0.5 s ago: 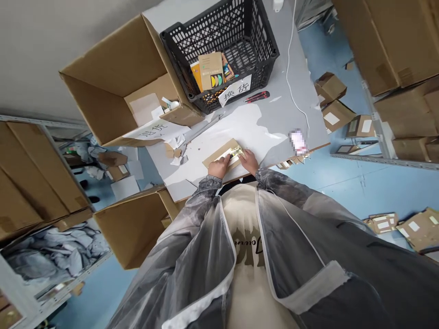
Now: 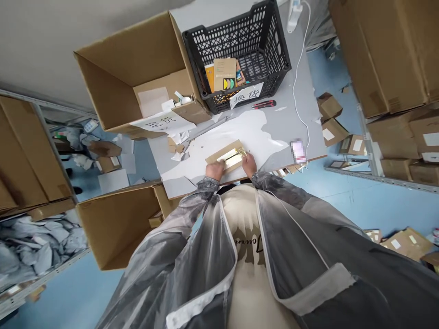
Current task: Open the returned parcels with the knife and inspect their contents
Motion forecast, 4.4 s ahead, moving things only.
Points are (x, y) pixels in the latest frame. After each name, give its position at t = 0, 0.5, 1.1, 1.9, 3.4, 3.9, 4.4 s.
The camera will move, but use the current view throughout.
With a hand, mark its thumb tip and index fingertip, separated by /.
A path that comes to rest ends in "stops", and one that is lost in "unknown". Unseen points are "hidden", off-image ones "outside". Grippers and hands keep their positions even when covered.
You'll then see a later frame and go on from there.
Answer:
small brown cardboard parcel: (228, 159) (232, 156) (236, 152) (238, 155) (231, 156) (247, 163) (249, 161)
black and yellow utility knife: (224, 163) (204, 175) (205, 175) (209, 175) (197, 171) (206, 165) (218, 166)
left hand: (221, 166)/(222, 161) (208, 176)/(209, 172) (213, 175)/(214, 168) (216, 175)/(216, 168) (203, 170)/(206, 166) (211, 165)/(213, 166) (222, 166)/(223, 168)

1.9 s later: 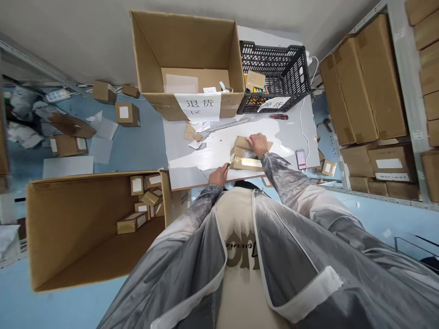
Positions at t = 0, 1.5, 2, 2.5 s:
small brown cardboard parcel: (250, 154) (242, 155) (258, 162) (259, 161)
black and yellow utility knife: (226, 166) (217, 159) (225, 155) (234, 160)
left hand: (227, 170)/(226, 164) (218, 162)/(218, 160) (227, 158)/(226, 160) (235, 162)/(234, 165)
right hand: (247, 139)/(248, 140) (248, 166)/(248, 155) (250, 149)/(246, 154) (252, 161)/(255, 166)

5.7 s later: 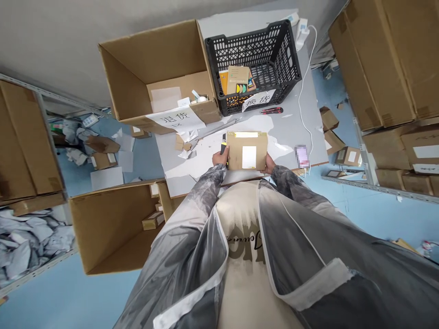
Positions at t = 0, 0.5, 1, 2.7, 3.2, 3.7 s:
small brown cardboard parcel: (247, 151) (237, 154) (237, 151) hidden hidden (238, 149)
black and yellow utility knife: (224, 144) (215, 161) (217, 166) (239, 148) (240, 149) (223, 150)
left hand: (228, 147)/(227, 159) (226, 164)/(219, 165) (224, 166)/(221, 169) (240, 152)/(241, 147) (241, 153)/(242, 149) (223, 154)/(225, 152)

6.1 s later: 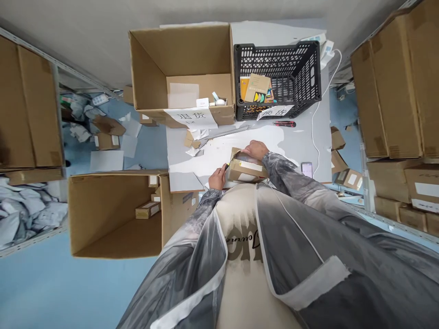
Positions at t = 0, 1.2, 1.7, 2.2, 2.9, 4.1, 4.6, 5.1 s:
black and yellow utility knife: (225, 167) (227, 165) (229, 177) (229, 174) (227, 169) (225, 175) (228, 171) hidden
left hand: (225, 172)/(225, 164) (224, 167)/(226, 164) (227, 179)/(228, 174) (226, 177)/(227, 172) (225, 170)/(227, 165) (222, 175)/(223, 172) (226, 170)/(226, 168) unknown

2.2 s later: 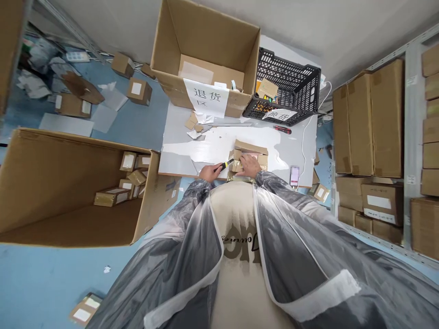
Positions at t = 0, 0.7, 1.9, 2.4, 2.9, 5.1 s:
black and yellow utility knife: (226, 164) (225, 159) (223, 164) (226, 161) hidden (209, 154)

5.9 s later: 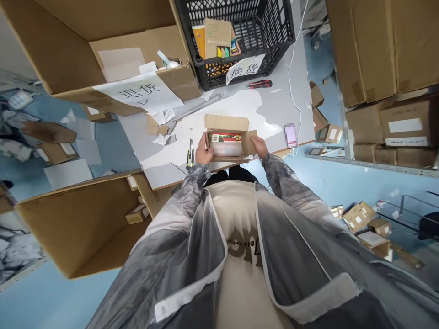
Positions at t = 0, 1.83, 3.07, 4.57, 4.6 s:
small brown cardboard parcel: (227, 141) (214, 128) (216, 117) stops
American flag patterned booklet: (226, 143) (217, 126) (251, 113) (211, 128) (211, 128)
translucent white wrapping sheet: (227, 149) (223, 133) (252, 104) (252, 88) (252, 93)
left hand: (211, 148)/(205, 134) (228, 137)/(222, 131) unknown
right hand: (247, 135)/(246, 138) (234, 118)/(234, 121) (261, 110)/(254, 125) (265, 95)/(266, 99) (264, 100)/(265, 103)

